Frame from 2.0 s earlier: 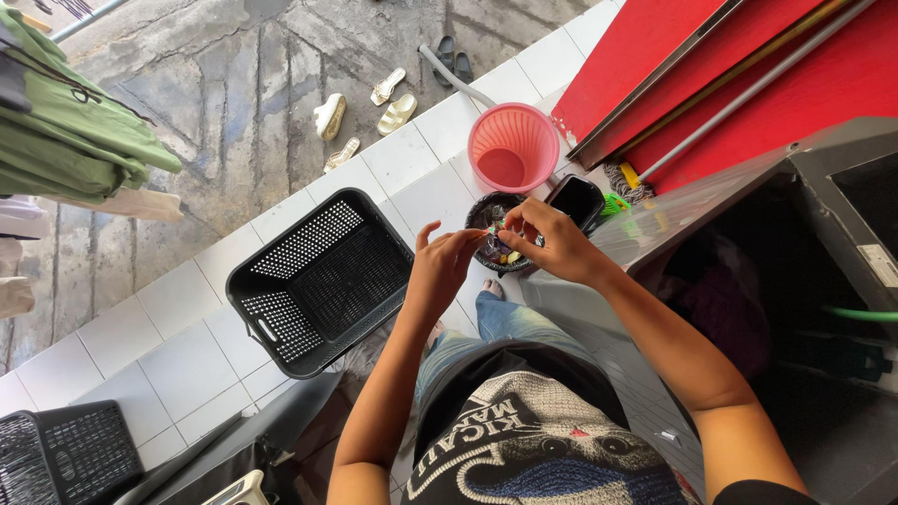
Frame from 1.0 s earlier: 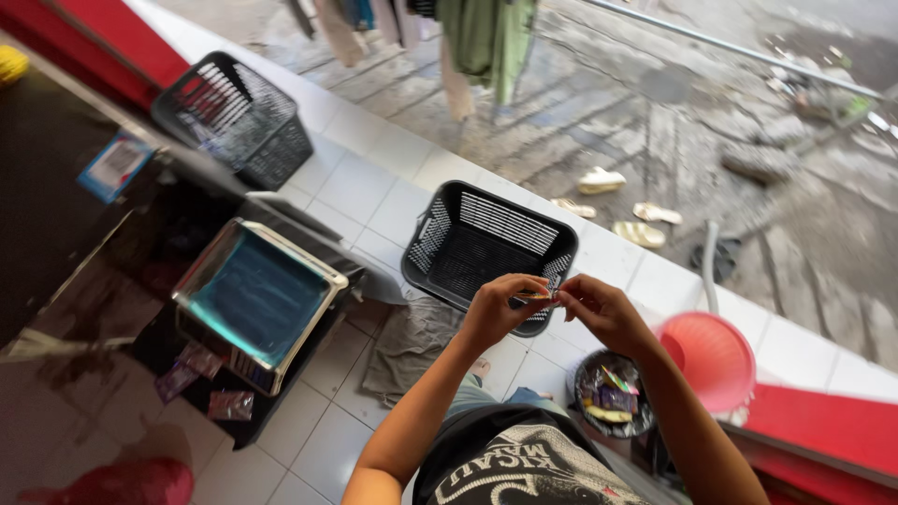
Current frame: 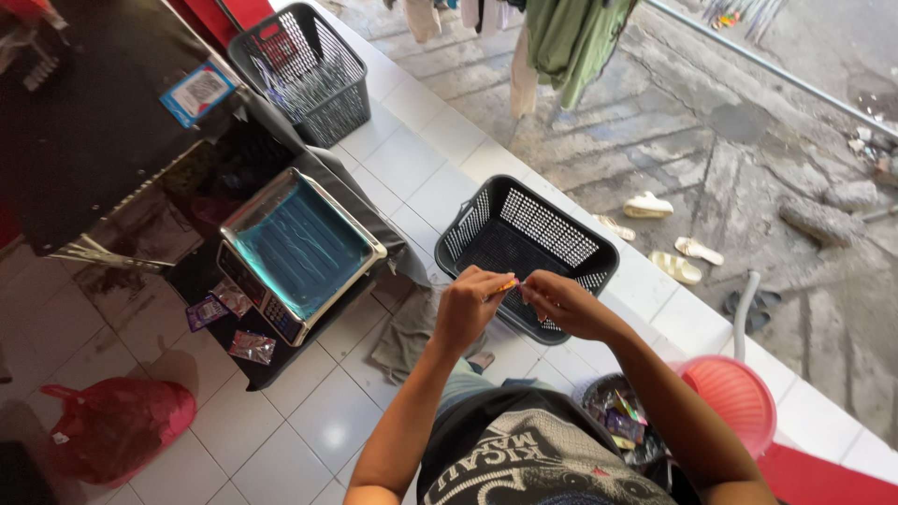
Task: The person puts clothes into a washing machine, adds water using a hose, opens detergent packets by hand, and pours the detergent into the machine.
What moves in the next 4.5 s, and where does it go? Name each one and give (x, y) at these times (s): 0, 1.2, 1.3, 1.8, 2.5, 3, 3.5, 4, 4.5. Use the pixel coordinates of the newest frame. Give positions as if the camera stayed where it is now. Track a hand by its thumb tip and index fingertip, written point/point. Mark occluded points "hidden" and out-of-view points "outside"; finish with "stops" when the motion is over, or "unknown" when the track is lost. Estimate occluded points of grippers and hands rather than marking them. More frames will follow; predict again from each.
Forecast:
pink and green Rinso detergent sachet: (509, 285) (485, 303) (487, 303) (490, 313) (542, 358) (591, 386) (627, 408) (640, 494) outside
small yellow sachet corner scrap: hidden hidden hidden (530, 303) (594, 398) (594, 400) (615, 387) hidden hidden
left hand: (509, 289)/(513, 274) (473, 306)/(486, 293) (475, 304)/(489, 291) (477, 315)/(498, 303) (539, 359)/(547, 356) (586, 384)/(599, 384) (621, 391)/(639, 386) outside/(679, 500) outside
right hand: (524, 293)/(527, 302) (489, 304)/(501, 299) (492, 298)/(504, 297) (529, 310)/(530, 307) (591, 403)/(581, 401) (588, 411)/(600, 399) (629, 401)/(624, 384) outside/(628, 473) outside

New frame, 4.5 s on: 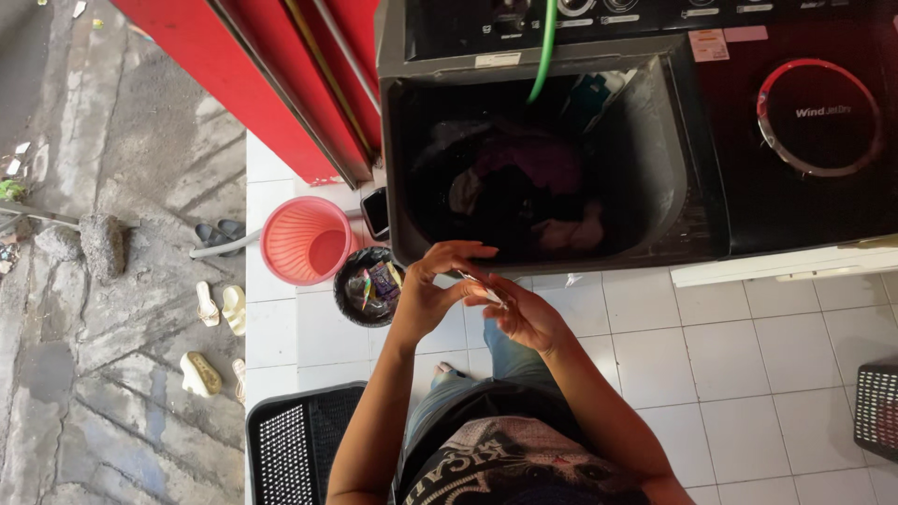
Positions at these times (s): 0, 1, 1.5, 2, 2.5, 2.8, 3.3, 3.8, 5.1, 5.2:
pink and green Rinso detergent sachet: (485, 290) (609, 121) (612, 110) (624, 106) (581, 85) (461, 137) (380, 173) (343, 171) (474, 119) (468, 120)
purple garment: (533, 161) (533, 161) (533, 161) (533, 161) (533, 161) (533, 161) (461, 168) (408, 144) (531, 225) (531, 225)
left hand: (484, 287)/(481, 276) (482, 125)/(489, 123) (505, 96)/(511, 90) (486, 105)/(492, 101) (531, 137)/(510, 99) (455, 161)/(454, 155) (381, 203)/(374, 201) (345, 203)/(338, 197) (465, 152)/(460, 140) (457, 153)/(453, 142)
right hand: (502, 276)/(479, 288) (651, 118)/(632, 118) (650, 106)/(632, 105) (654, 111)/(640, 102) (596, 110)/(576, 101) (511, 141)/(477, 142) (473, 175)/(477, 162) (424, 141)/(430, 144) (573, 162)/(566, 156) (566, 165)/(562, 159)

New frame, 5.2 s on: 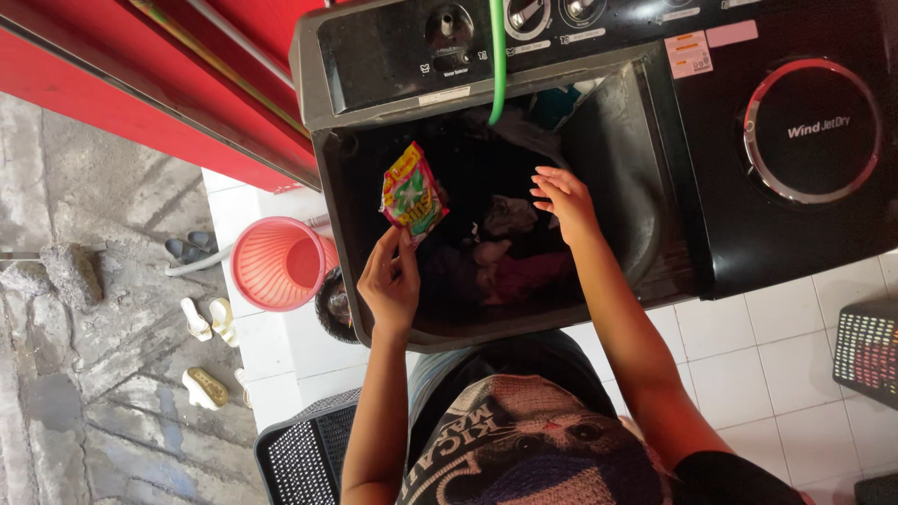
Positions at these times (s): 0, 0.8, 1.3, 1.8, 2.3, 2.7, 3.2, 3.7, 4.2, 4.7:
pink and green Rinso detergent sachet: (413, 192) (343, 237) (415, 194) (466, 188) (494, 167) (446, 213) (414, 220) (461, 203) (409, 206) (372, 181)
left hand: (405, 235)/(398, 222) (342, 272)/(332, 262) (405, 234)/(401, 222) (448, 229)/(436, 207) (372, 194)/(378, 174) (390, 225)/(377, 194) (361, 230)/(356, 203) (365, 224)/(365, 203) (373, 215)/(369, 210) (340, 200)/(335, 196)
right hand: (543, 181)/(539, 171) (533, 252)/(524, 218) (471, 242)/(480, 181) (513, 195)/(500, 180) (531, 171)/(520, 156) (466, 217)/(463, 190) (444, 214)/(437, 196) (485, 192)/(478, 183) (431, 201)/(423, 185) (384, 174)/(378, 165)

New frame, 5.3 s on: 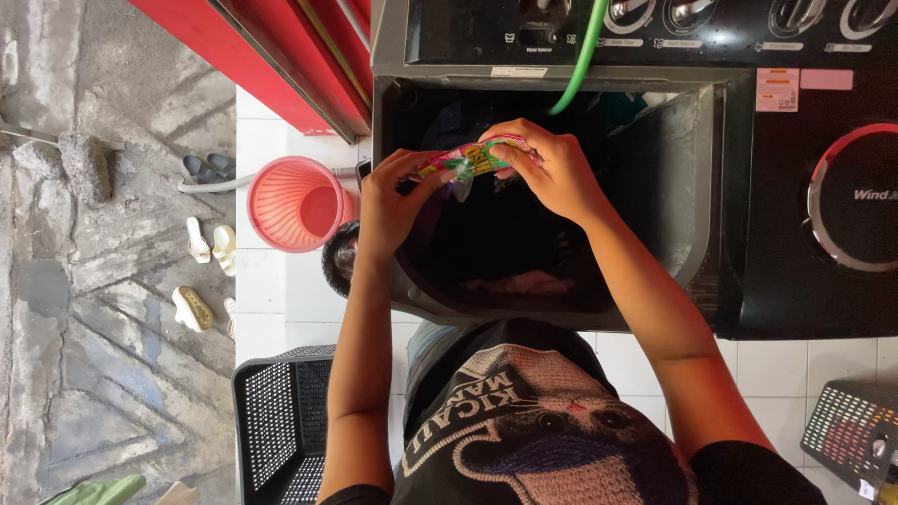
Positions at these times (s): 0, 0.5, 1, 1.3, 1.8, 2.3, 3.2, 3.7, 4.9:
pink and green Rinso detergent sachet: (474, 160) (501, 194) (529, 236) (546, 261) (577, 266) (506, 209) (489, 246) (506, 257) (540, 167)
left hand: (449, 174)/(441, 156) (467, 205)/(462, 194) (513, 251)/(510, 220) (530, 255)/(540, 239) (559, 265)/(567, 250) (486, 203)/(496, 190) (476, 247)/(476, 230) (489, 259)/(498, 243) (519, 217)/(519, 207)
right hand: (495, 149)/(487, 137) (522, 184)/(511, 169) (554, 223)/(542, 208) (570, 243)/(556, 235) (596, 255)/(585, 241) (535, 204)/(523, 186) (500, 245)/(491, 232) (515, 256)/(514, 245) (532, 204)/(527, 197)

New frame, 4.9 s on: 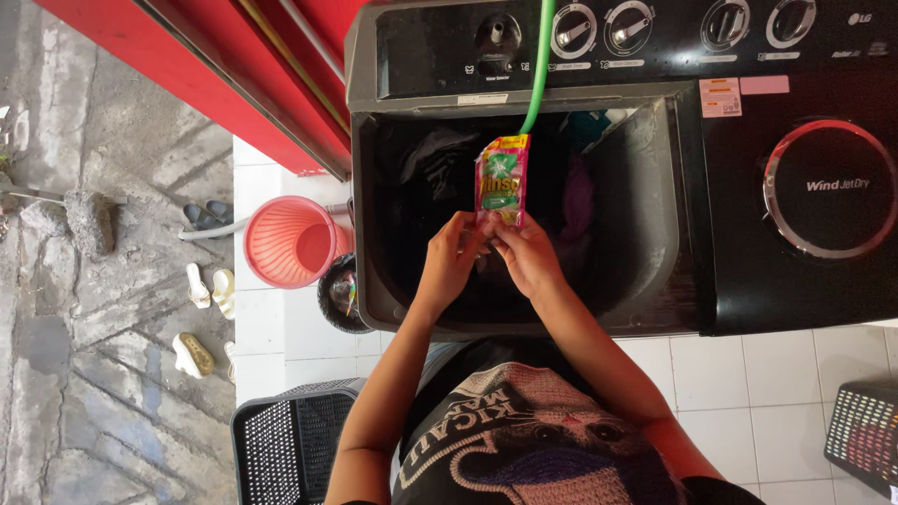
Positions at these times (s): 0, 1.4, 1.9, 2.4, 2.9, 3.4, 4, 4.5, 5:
pink and green Rinso detergent sachet: (502, 181) (506, 195) (501, 220) (492, 227) (500, 244) (495, 242) (503, 230) (501, 215) (494, 205)
left hand: (484, 229)/(484, 220) (477, 224)/(476, 221) (470, 240)/(469, 242) (472, 237)/(472, 239) (477, 243)/(484, 242) (482, 242)/(481, 249) (487, 234)/(493, 244) (491, 210)/(508, 215) (490, 207)/(491, 197)
right hand: (499, 217)/(494, 211) (501, 220)/(493, 228) (499, 231)/(493, 238) (493, 232)/(488, 238) (495, 242)/(493, 239) (493, 242)/(491, 237) (508, 220)/(502, 215) (507, 201)/(507, 202) (496, 197)/(490, 190)

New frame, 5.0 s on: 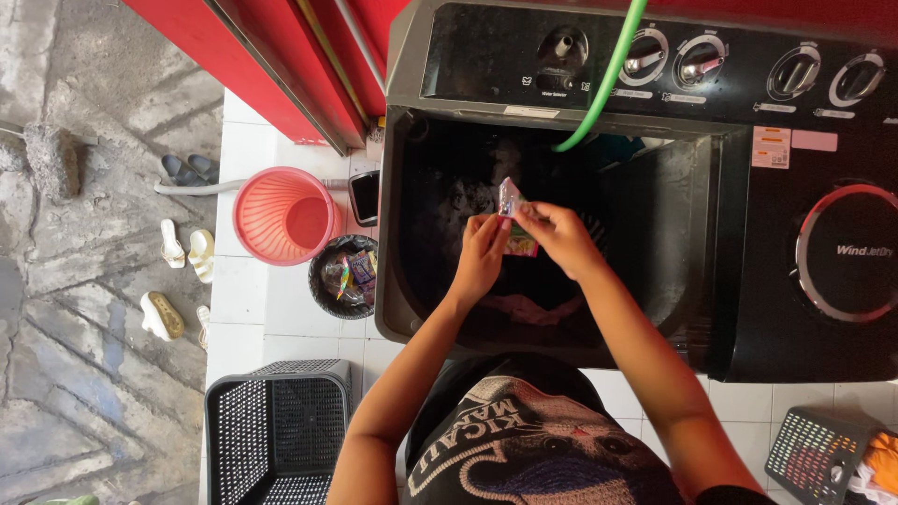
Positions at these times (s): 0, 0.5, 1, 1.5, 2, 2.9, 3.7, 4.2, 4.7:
pink and green Rinso detergent sachet: (515, 220) (526, 149) (497, 179) (461, 244) (455, 256) (501, 217) (476, 197) (434, 179) (434, 240)
left hand: (510, 223)/(511, 211) (439, 230)/(427, 208) (435, 228)/(439, 214) (399, 237)/(402, 223) (396, 249)/(402, 235) (411, 250)/(417, 239) (415, 231)/(416, 212) (407, 206)/(411, 176) (402, 216)/(403, 190)
right hand: (519, 214)/(511, 203) (521, 138)/(518, 134) (505, 171)/(507, 171) (476, 260)/(458, 248) (462, 252)/(462, 262) (488, 209)/(489, 207) (481, 200)/(494, 199) (444, 178)/(448, 171) (449, 234)/(440, 224)

